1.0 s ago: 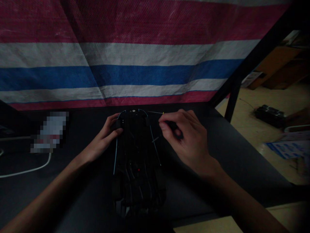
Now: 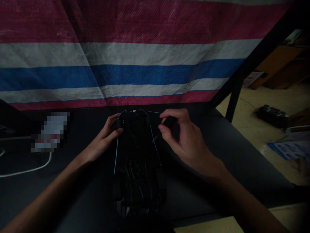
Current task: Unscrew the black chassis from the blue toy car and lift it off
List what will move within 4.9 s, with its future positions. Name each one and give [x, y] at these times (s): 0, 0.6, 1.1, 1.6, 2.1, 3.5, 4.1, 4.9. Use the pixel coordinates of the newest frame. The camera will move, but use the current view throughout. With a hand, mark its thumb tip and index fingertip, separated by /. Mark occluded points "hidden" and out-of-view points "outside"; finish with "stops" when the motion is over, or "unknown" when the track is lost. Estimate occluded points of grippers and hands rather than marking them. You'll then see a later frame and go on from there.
blue toy car with black chassis: [137, 162] [137, 161] [139, 159] [142, 153] [140, 162] [140, 155] [139, 155] [141, 163]
black-handled screwdriver: [165, 127] [164, 126] [165, 125] [171, 129] [164, 122] [165, 124] [167, 123] [162, 123]
left hand: [123, 128]/[124, 115] [123, 128]/[123, 115] [122, 128]/[122, 114] [122, 128]/[121, 112] [144, 147]/[148, 135] [149, 148]/[153, 142] [149, 147]/[152, 142] [154, 148]/[150, 141]
right hand: [161, 129]/[160, 117] [164, 129]/[158, 117] [162, 129]/[159, 119] [161, 126]/[164, 124] [158, 122]/[157, 119] [161, 129]/[152, 121] [161, 126]/[159, 122] [162, 128]/[153, 125]

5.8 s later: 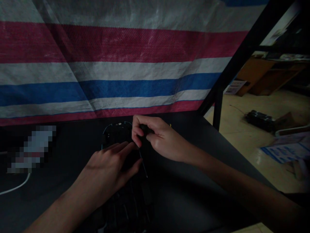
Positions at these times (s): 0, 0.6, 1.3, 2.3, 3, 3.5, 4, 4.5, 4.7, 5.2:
black-handled screwdriver: [143, 134] [141, 134] [142, 135] [138, 137] [140, 132] [164, 140] [151, 157] [150, 158] [151, 158] [149, 161]
left hand: [138, 162]/[137, 154] [137, 162]/[138, 152] [138, 162]/[138, 152] [136, 162]/[137, 151] [137, 161]/[137, 150] [138, 162]/[139, 157] [139, 160]/[137, 155] [141, 157]/[136, 156] [140, 155]/[136, 157] [141, 151]/[141, 155]
right hand: [150, 141]/[144, 140] [131, 133]/[134, 132] [148, 142]/[139, 134] [142, 105]/[127, 122] [145, 103]/[130, 120] [164, 121]/[164, 124] [144, 136]/[144, 144] [142, 140]/[147, 146] [142, 141]/[146, 147] [141, 145]/[144, 151]

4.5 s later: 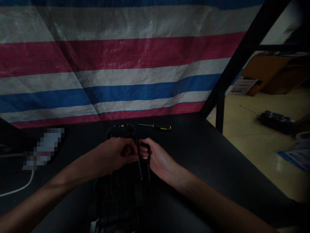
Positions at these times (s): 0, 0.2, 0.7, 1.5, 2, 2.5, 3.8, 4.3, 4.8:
black-handled screwdriver: [148, 159] [148, 159] [147, 162] [147, 162] [150, 155] [165, 136] [86, 152] [79, 143] [81, 150]
left hand: [139, 157]/[135, 157] [138, 156]/[135, 158] [139, 152]/[139, 156] [139, 152]/[136, 154] [140, 148]/[139, 152] [131, 136]/[134, 135] [101, 149]/[108, 131] [99, 151]/[106, 139] [99, 153]/[107, 139]
right hand: [140, 141]/[145, 148] [140, 142]/[144, 149] [140, 147]/[143, 152] [139, 146]/[142, 153] [143, 138]/[145, 144] [164, 121]/[163, 126] [74, 154]/[80, 155] [61, 157]/[72, 152] [64, 156]/[78, 151]

